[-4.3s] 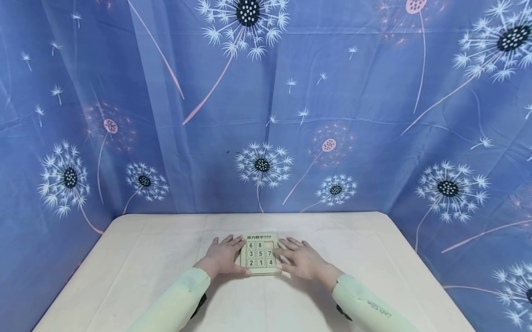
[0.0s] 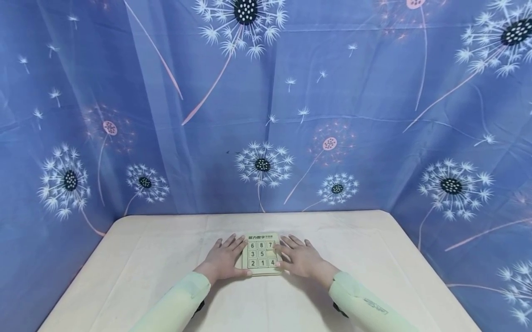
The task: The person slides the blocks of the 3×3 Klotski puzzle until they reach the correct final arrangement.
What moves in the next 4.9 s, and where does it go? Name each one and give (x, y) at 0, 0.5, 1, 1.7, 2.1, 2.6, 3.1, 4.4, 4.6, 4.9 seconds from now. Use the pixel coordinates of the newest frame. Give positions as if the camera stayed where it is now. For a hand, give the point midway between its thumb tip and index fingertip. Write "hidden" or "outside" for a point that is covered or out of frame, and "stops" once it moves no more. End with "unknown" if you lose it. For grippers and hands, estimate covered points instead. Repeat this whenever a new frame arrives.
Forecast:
right hand: (278, 254) (280, 258) (280, 265) (280, 273) (281, 274) (281, 273) (279, 270) (278, 266) stops

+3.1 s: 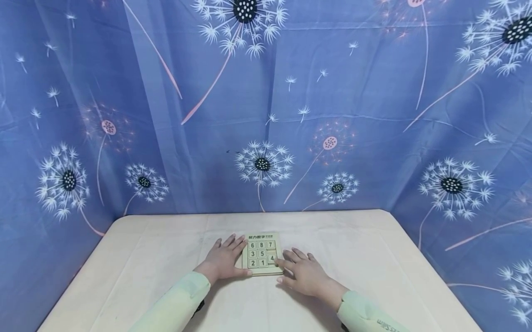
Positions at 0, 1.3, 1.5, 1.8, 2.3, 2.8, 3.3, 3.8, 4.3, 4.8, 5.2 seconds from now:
right hand: (279, 269) (278, 266) (278, 265) (278, 264) (277, 264) (269, 271) (268, 275) (269, 275) (270, 275) (271, 275) (275, 274)

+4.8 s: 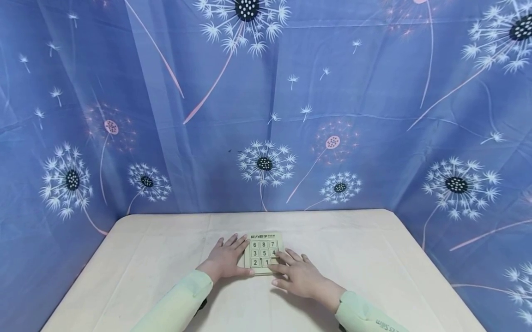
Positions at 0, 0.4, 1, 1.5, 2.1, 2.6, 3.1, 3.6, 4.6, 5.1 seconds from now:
right hand: (273, 275) (277, 274) (280, 274) (282, 274) (282, 274) (271, 271) (265, 271) (262, 272) (264, 273) (267, 273)

